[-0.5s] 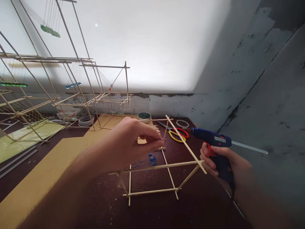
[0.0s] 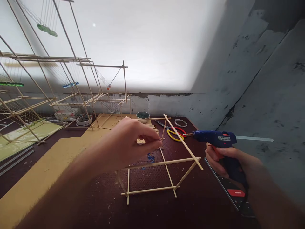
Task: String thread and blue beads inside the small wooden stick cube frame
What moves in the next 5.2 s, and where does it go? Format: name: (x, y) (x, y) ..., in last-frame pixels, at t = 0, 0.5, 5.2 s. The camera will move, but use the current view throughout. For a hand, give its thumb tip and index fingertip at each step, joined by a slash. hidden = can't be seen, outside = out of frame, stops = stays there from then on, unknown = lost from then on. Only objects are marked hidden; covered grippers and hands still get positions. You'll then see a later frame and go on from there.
thread with blue beads: (151, 158) (151, 157) (150, 169)
left hand: (162, 143)/(160, 148) (161, 143)/(160, 148) (160, 133)/(149, 140)

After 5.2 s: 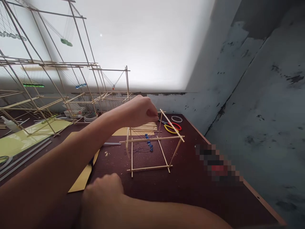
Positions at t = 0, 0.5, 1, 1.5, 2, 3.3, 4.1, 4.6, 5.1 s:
left hand: (156, 119)/(149, 124) (163, 121)/(156, 126) (163, 121)/(155, 126) (119, 103)/(125, 107) (143, 147)/(144, 145) (148, 145)/(148, 141) stops

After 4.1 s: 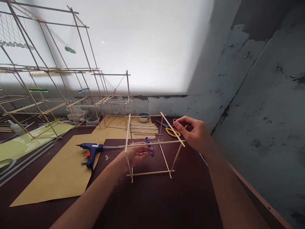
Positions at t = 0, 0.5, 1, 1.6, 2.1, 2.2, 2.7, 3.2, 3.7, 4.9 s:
right hand: (174, 123)/(174, 126) (174, 124)/(175, 127) (173, 125)/(174, 130) (173, 126)/(174, 131) (174, 128)/(174, 131) (173, 128)/(174, 132) (173, 128)/(174, 132) (173, 129)/(174, 133) (172, 130)/(172, 132) (170, 132)/(169, 132)

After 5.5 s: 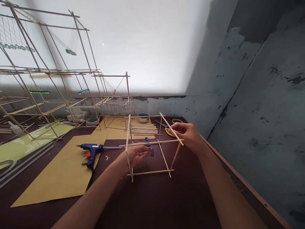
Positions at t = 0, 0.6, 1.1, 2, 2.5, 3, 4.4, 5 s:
left hand: (148, 149)/(149, 145) (147, 149)/(149, 146) (127, 145)/(128, 140) (112, 148)/(114, 149) (134, 142)/(134, 137) (132, 136)/(132, 135) unknown
right hand: (169, 132)/(169, 132) (167, 134)/(168, 136) (181, 142)/(179, 143) (174, 186)/(172, 189) (157, 193)/(155, 201) (159, 192)/(156, 200) (161, 194)/(160, 203) (190, 170)/(185, 167)

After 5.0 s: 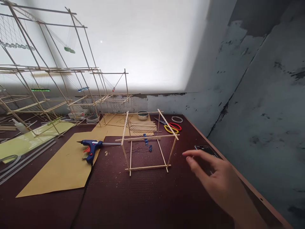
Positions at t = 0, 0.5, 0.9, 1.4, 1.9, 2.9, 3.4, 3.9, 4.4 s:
right hand: (185, 163)/(182, 161) (171, 123)/(169, 124) (169, 126)/(166, 126) (169, 125)/(166, 126) (166, 126)/(165, 128) stops

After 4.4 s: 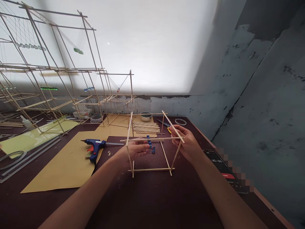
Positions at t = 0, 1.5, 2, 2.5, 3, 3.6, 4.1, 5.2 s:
left hand: (151, 145)/(147, 143) (111, 142)/(107, 143) (111, 153)/(108, 152) (105, 138)/(101, 135) (117, 130)/(117, 133) (124, 136)/(125, 139) (124, 136)/(125, 140) (126, 137)/(126, 143)
right hand: (171, 128)/(169, 129) (139, 200)/(137, 192) (117, 190)/(110, 191) (141, 218)/(120, 208) (152, 159)/(154, 147) (153, 161)/(152, 149) (155, 162)/(153, 158) (200, 145)/(196, 152)

